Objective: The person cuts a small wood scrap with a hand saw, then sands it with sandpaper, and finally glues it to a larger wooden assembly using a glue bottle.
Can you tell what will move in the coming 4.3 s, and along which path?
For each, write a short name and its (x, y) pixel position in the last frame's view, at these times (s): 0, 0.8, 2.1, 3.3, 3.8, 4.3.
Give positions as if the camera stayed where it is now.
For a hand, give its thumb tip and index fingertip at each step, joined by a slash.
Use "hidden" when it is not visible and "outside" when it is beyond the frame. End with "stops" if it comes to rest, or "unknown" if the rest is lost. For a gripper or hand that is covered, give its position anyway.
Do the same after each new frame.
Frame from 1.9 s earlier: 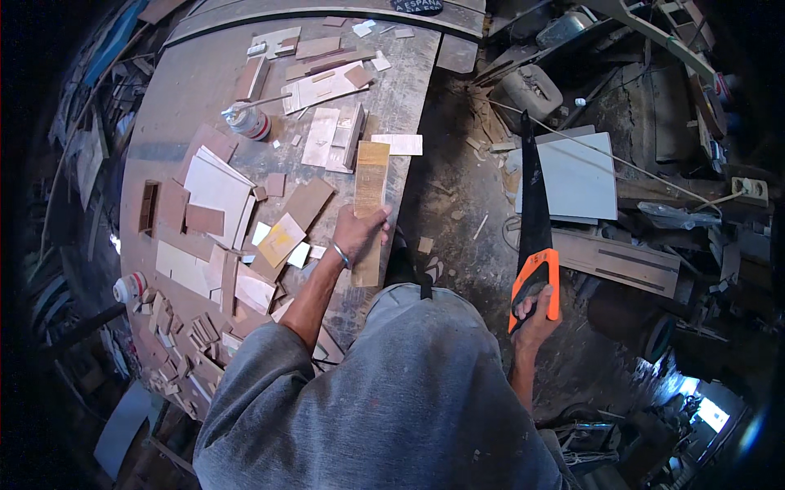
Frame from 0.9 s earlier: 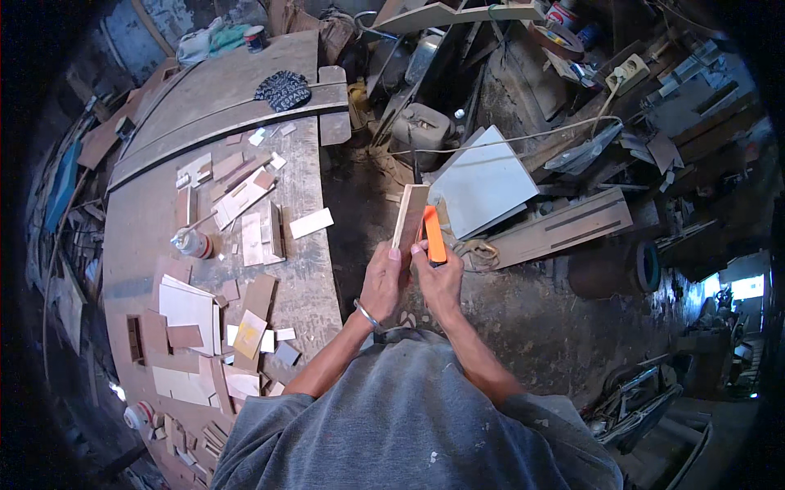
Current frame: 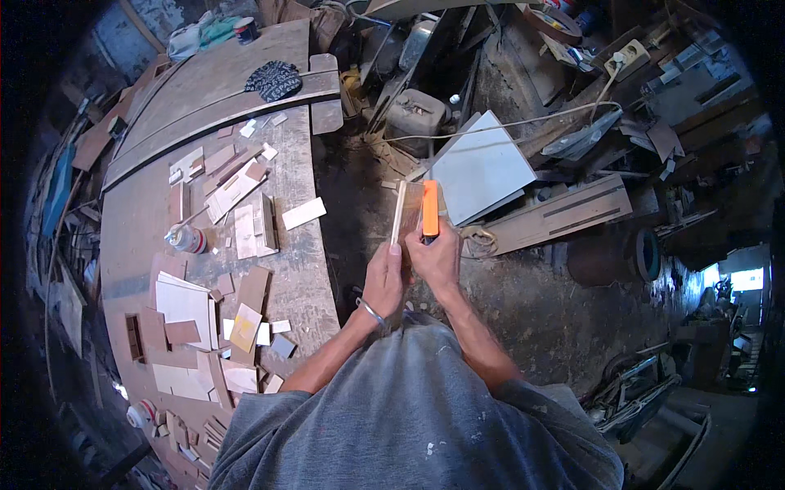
hand saw with orange handle: (430, 190) (428, 222) (334, 191) (352, 189) (329, 227) (326, 233)
long plywood strip: (404, 239) (335, 260) (297, 228) (303, 296) stops
small pale plywood piece: (304, 213) (304, 213) (304, 213) (314, 207) (318, 202) (312, 192)
left hand: (393, 246)/(408, 244) (347, 251)/(332, 247) (306, 226)/(286, 221) (312, 222)/(307, 212) (316, 216)/(311, 206) (310, 207)/(304, 197)
right hand: (415, 231)/(423, 226) (439, 244)/(440, 246) (329, 208)/(336, 208) (349, 216)/(354, 222) (343, 274)/(356, 262) (351, 282)/(355, 263)

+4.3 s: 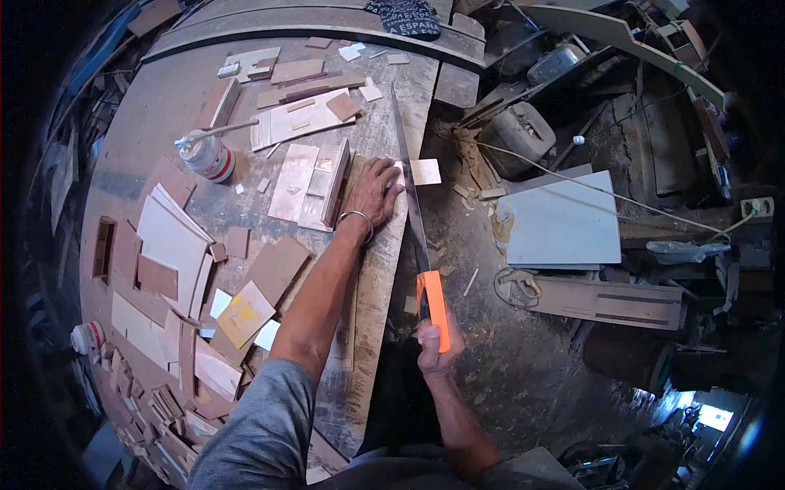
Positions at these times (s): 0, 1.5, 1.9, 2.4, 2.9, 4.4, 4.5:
hand saw with orange handle: (418, 239) (422, 247) (422, 261) (424, 260) (422, 256) (429, 244) (427, 244)

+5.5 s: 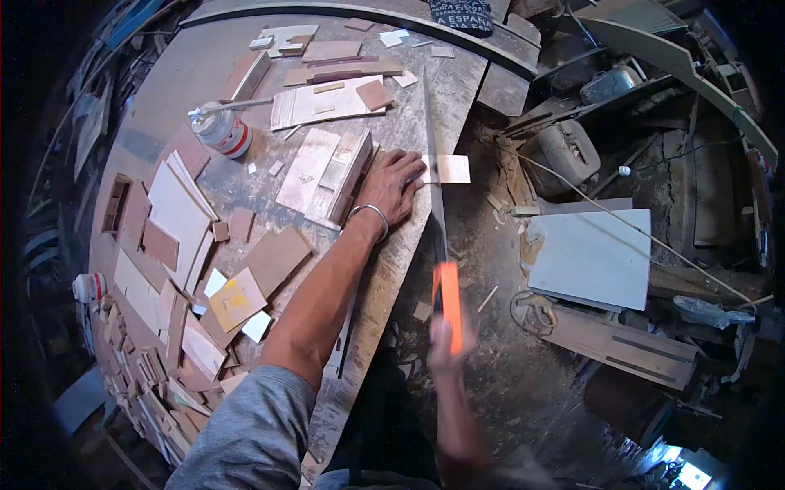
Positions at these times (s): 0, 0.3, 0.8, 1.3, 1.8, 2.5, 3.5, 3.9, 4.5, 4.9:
hand saw with orange handle: (440, 233) (441, 247) (438, 217) (439, 194) (439, 189) (438, 235) (437, 190) (442, 199) (476, 95) (437, 61)
right hand: (446, 329)/(441, 316) (446, 332)/(451, 305) (444, 306)/(444, 281) (441, 275)/(447, 258) (442, 263)/(447, 245) (447, 309)/(448, 285) (444, 270)/(450, 243) (458, 280)/(447, 270) (490, 159)/(503, 121) (443, 131)/(448, 92)

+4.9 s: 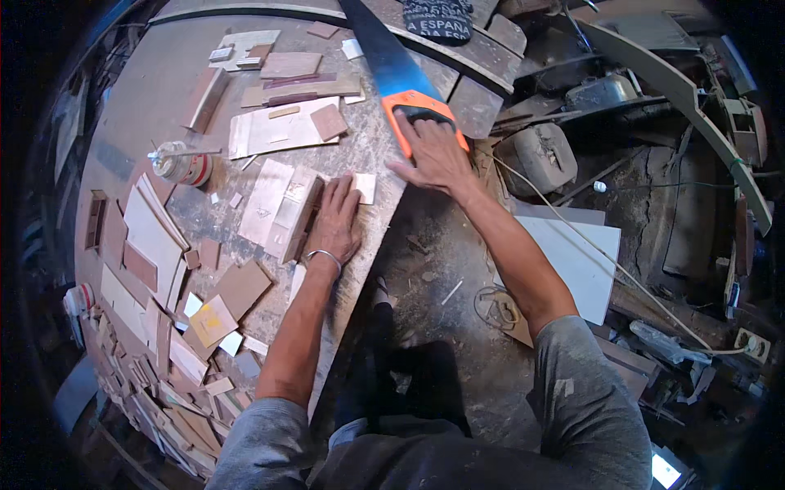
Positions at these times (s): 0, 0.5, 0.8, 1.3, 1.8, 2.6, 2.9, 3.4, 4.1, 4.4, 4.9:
hand saw with orange handle: (399, 76) (376, 63) stops
small pale plywood piece: (424, 179) (424, 179) (428, 178) (469, 191) (391, 216) (321, 163) (276, 166) (267, 179) (297, 152) (294, 162) (293, 177)
left hand: (354, 209)/(354, 187) (367, 221)/(347, 181) (448, 147)/(434, 117) (355, 227)/(350, 200) (352, 221)/(353, 204) (290, 284)/(297, 287) (270, 268)/(274, 265) (276, 193)/(275, 195) (265, 217)/(264, 215) (287, 202)/(286, 198) (300, 195)/(292, 175)
right hand: (397, 159)/(404, 115) (446, 207)/(447, 200) (426, 186)/(426, 174) (475, 191)/(462, 174) (410, 186)/(403, 167) (345, 163)/(335, 151) (302, 157)/(285, 150) (290, 166)/(269, 156) (316, 157)/(307, 154) (309, 160)/(317, 153) (304, 173)/(316, 166)

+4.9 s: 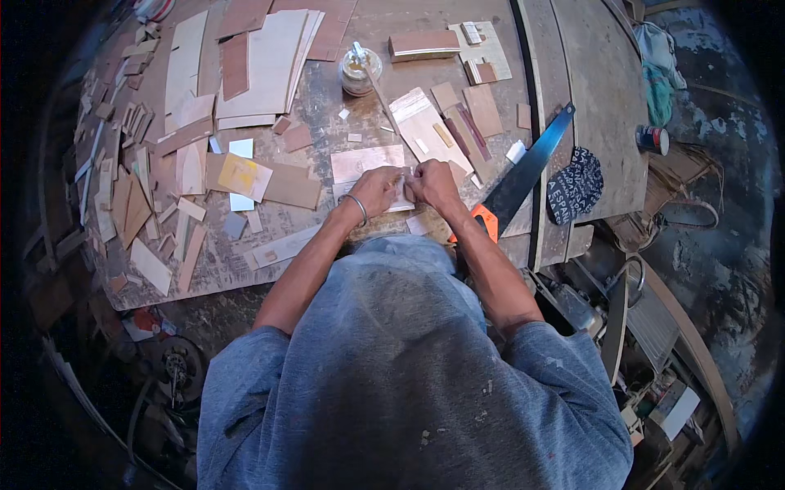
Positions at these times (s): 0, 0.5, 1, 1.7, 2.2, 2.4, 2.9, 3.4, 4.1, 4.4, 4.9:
small pale plywood piece: (406, 186) (414, 181) (424, 176) (410, 191) (408, 191) (411, 191) stops
left hand: (393, 192)/(402, 172) (392, 185)/(395, 169) (403, 184)/(409, 178) (394, 214)/(402, 196) (390, 212)/(399, 196) (393, 214)/(400, 198) stops
right hand: (409, 178)/(417, 181) (421, 184)/(430, 182) (416, 186)/(426, 162) (418, 208)/(407, 175) (415, 197)/(409, 177) (417, 198)/(411, 178) (423, 197)/(418, 181) (425, 189)/(422, 182) (419, 195)/(411, 179) stops

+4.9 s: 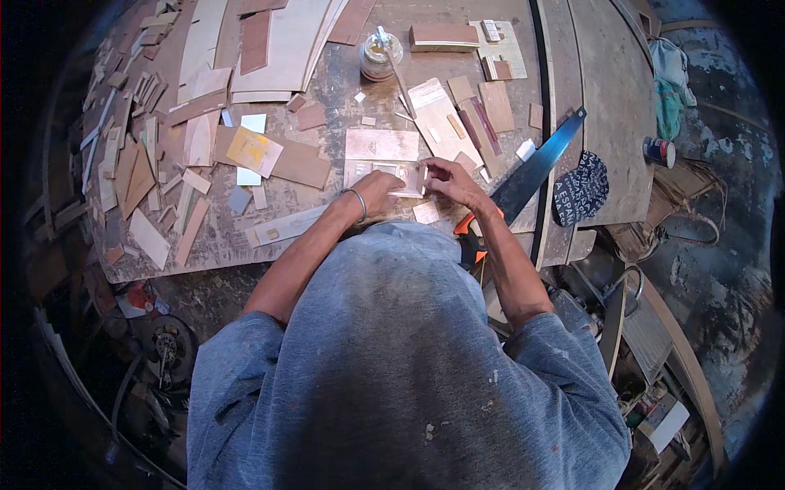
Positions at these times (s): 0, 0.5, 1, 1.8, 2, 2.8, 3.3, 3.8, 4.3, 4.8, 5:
hand saw with orange handle: (522, 184) (522, 184) (522, 184) (522, 184) (522, 184) (522, 184) (522, 184) (522, 184) (507, 203) (382, 292) (362, 278)
small pale plywood piece: (423, 180) (422, 180) (425, 177) (422, 176) (419, 176) (431, 208) (423, 259) (395, 230) stops
left hand: (396, 200)/(402, 187) (395, 200)/(400, 188) (395, 199)/(400, 186) (412, 193)/(408, 188) (412, 192)/(405, 187) (426, 181)/(431, 187) (440, 247)/(437, 249) (402, 231)/(400, 227) (402, 239)/(403, 234) (405, 232)/(406, 226) (408, 229)/(409, 223)
right hand: (426, 185)/(418, 168) (425, 184)/(418, 168) (430, 181)/(423, 167) (425, 180)/(417, 165) (422, 178)/(415, 164) (447, 210)/(439, 225) (421, 278)/(410, 277) (427, 258)/(442, 249) (465, 241)/(476, 235) (330, 316)/(340, 306) (310, 301)/(323, 294)

